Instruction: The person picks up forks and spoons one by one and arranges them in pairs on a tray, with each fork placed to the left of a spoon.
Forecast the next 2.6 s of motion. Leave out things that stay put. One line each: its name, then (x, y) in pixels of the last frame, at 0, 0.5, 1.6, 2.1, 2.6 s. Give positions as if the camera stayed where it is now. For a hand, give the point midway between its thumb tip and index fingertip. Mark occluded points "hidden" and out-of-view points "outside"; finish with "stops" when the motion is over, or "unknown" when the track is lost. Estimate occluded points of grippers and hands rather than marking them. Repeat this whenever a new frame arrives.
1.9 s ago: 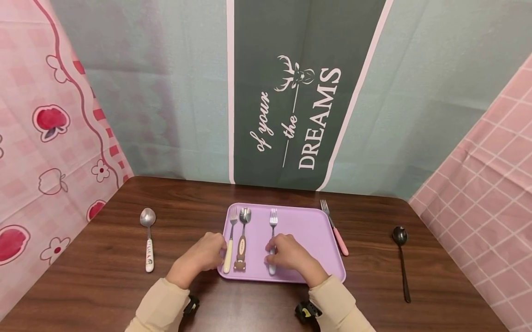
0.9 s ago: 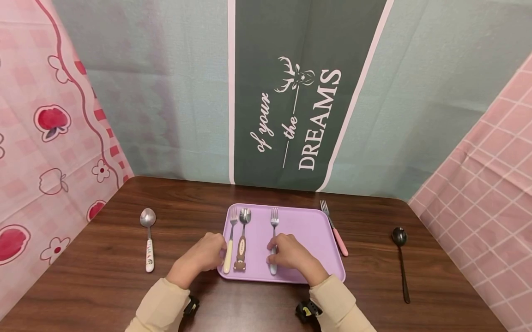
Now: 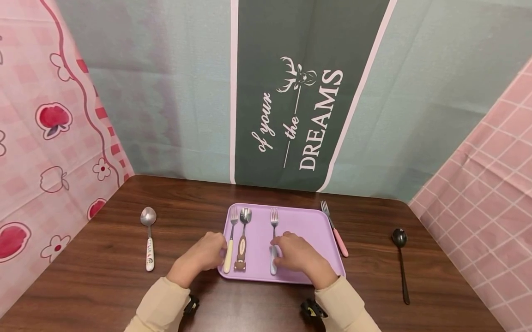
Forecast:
right hand: (279, 258) (280, 258) (310, 259) (331, 262) (348, 267)

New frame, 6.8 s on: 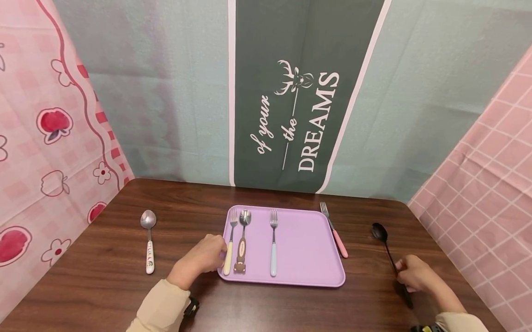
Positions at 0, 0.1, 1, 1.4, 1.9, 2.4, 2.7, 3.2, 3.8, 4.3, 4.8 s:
long black spoon: hidden hidden (392, 260) (383, 259) (370, 255) (358, 252) (353, 252) (341, 250) (329, 247) (318, 245) (304, 246)

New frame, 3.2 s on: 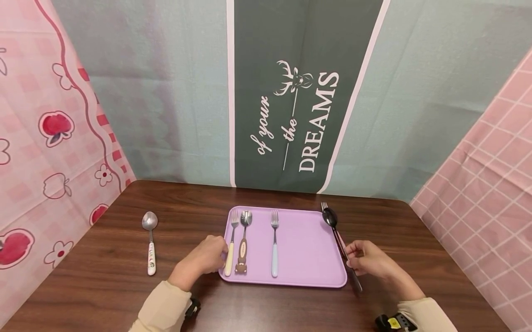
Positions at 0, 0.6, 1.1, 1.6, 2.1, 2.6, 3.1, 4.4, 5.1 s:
long black spoon: (343, 250) (330, 247) (319, 246) (305, 247) (295, 246) (289, 244) stops
right hand: (354, 263) (341, 261) (329, 260) (314, 260) (301, 258) (296, 257) (294, 256) (313, 257) (324, 254)

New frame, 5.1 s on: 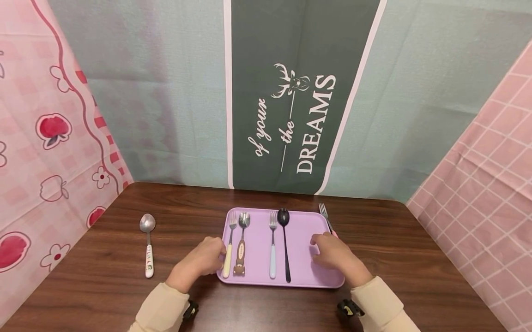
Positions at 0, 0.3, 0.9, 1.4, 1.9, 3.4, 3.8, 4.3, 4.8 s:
fork with pink handle: (332, 231) (332, 231) (332, 231) (333, 231) (335, 231) (340, 227) (333, 230) (324, 237) (315, 243)
right hand: (321, 255) (332, 253) (345, 252) (344, 250) (346, 249) (347, 244) (340, 248) (333, 258) (327, 267)

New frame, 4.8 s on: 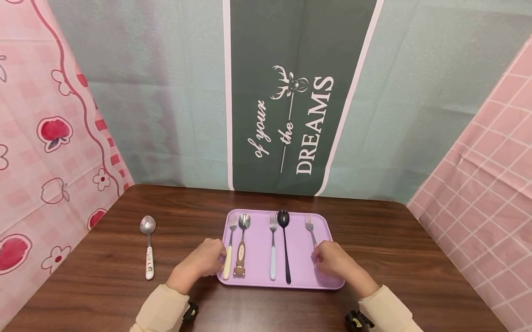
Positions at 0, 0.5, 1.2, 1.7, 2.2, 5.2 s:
right hand: (327, 268) (321, 270) (315, 270) (314, 267) (324, 267) (345, 273)

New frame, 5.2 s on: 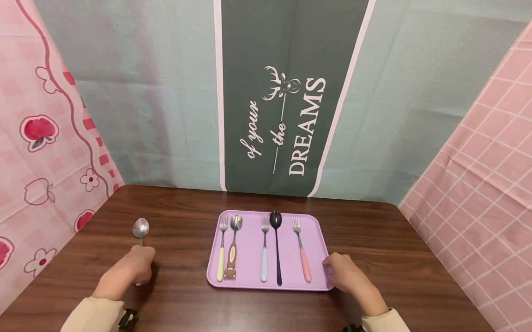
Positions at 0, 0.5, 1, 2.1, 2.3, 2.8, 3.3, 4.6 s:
spoon with white patterned handle: hidden (146, 242) hidden (218, 236) (228, 234) (251, 238) (261, 240) (291, 247)

